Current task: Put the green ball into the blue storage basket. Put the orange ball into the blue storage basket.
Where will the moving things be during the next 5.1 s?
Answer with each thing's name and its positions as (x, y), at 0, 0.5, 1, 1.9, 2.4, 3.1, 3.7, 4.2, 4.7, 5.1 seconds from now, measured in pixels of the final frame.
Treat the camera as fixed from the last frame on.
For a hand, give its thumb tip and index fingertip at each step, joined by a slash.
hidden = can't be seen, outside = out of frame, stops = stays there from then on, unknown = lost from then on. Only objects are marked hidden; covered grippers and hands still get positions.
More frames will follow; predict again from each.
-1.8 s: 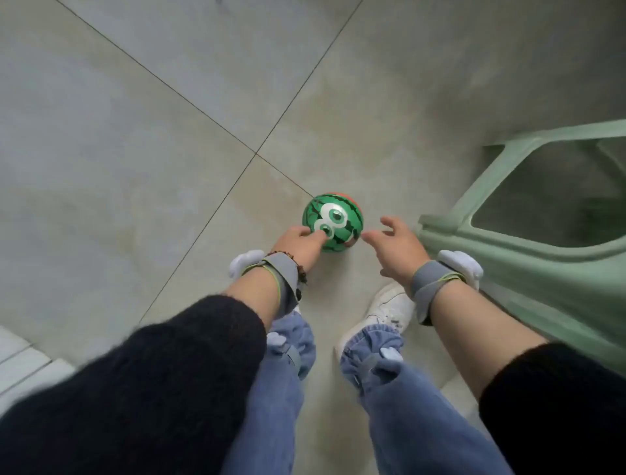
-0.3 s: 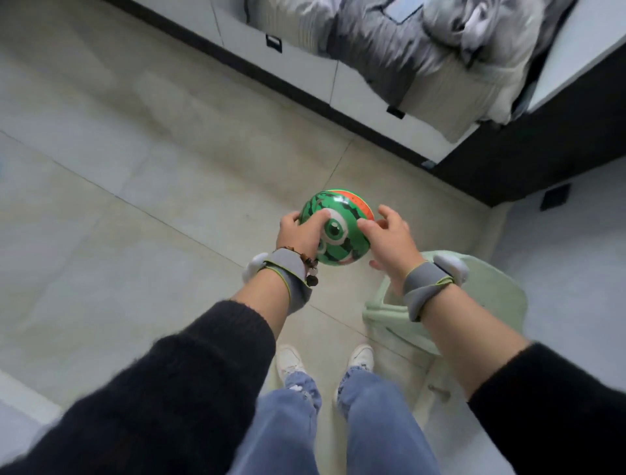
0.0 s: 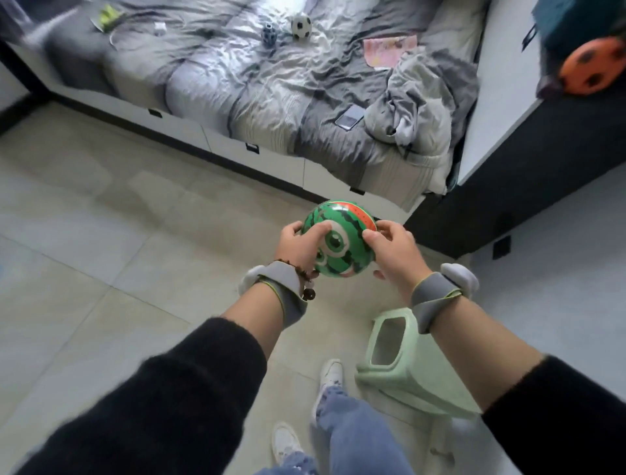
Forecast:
green watermelon ball with eyes: (339, 238) (424, 94) outside outside outside outside outside stops
orange ball with black patches: (593, 66) (593, 66) (593, 66) (593, 66) (593, 66) (593, 66) (593, 66) (586, 70) (622, 42) outside
left hand: (328, 222)/(307, 222) (397, 66)/(393, 83) outside outside outside outside outside (610, 41)/(611, 43) outside/(607, 38) outside
right hand: (365, 229)/(370, 223) (456, 81)/(455, 83) outside outside outside outside outside (612, 44)/(625, 51) (620, 35)/outside outside

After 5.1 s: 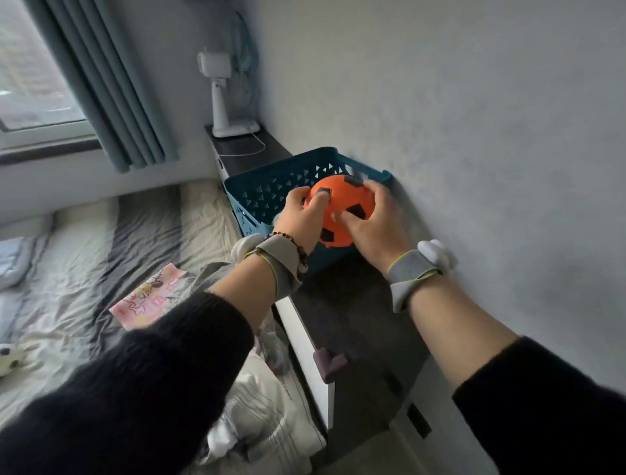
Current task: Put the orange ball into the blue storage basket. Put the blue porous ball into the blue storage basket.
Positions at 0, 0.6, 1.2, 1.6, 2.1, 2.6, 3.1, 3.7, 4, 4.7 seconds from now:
orange ball with black patches: (339, 210) (318, 170) (338, 208) (327, 205) stops
left hand: (324, 191)/(311, 188) (315, 164)/(299, 153) (337, 193)/(323, 190) (322, 193)/(319, 189) (254, 190)/(247, 181) (62, 341)/(55, 330) outside outside outside outside
right hand: (335, 211)/(364, 178) (320, 165)/(333, 146) (331, 197)/(340, 192) (327, 187)/(329, 194) (254, 186)/(249, 187) (67, 338)/(69, 332) outside outside outside outside

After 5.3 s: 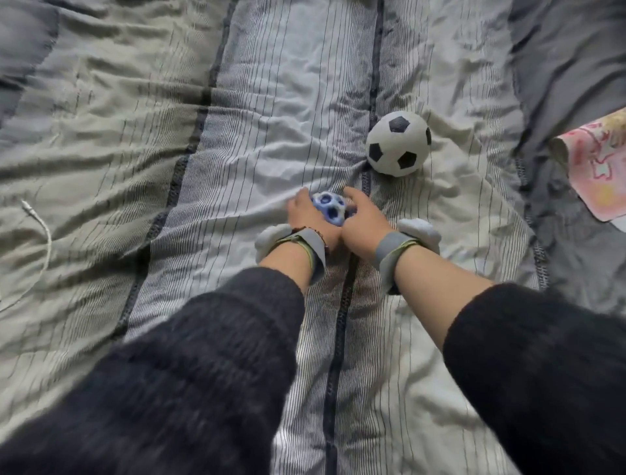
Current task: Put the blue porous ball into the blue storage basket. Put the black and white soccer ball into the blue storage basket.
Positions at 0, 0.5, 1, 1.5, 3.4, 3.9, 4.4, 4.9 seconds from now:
small blue porous ball: (330, 210) (601, 263) hidden hidden hidden hidden hidden hidden
left hand: (344, 220)/(310, 191) outside/(567, 223) unknown
right hand: (340, 223)/(343, 191) (581, 267)/(556, 252) unknown

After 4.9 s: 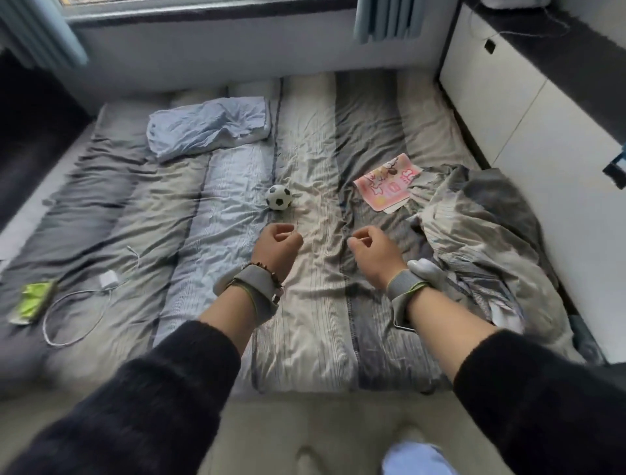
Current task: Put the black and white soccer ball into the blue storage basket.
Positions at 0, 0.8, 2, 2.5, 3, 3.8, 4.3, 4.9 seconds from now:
black and white soccer ball: (279, 198) (279, 198) (297, 192) (352, 169) (396, 182) outside outside outside
left hand: (300, 238)/(296, 229) (263, 202)/(253, 193) (301, 193)/(293, 183) (351, 183)/(347, 150) (401, 168)/(401, 168) outside outside outside
right hand: (350, 237)/(351, 238) (276, 196)/(287, 174) (299, 180)/(310, 185) (345, 159)/(361, 162) (392, 173)/(405, 155) outside outside outside

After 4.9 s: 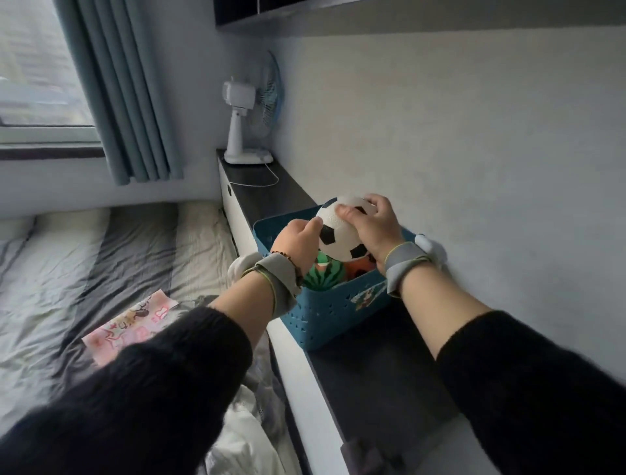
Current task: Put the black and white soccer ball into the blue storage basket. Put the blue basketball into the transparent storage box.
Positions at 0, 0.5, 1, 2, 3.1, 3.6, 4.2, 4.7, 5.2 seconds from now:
black and white soccer ball: (345, 228) (291, 240) (296, 256) hidden hidden hidden hidden hidden hidden
left hand: (316, 220)/(319, 243) (301, 254)/(293, 253) (286, 252)/(276, 241) unknown
right hand: (338, 204)/(360, 197) (285, 229)/(297, 220) (284, 227)/(280, 223) unknown

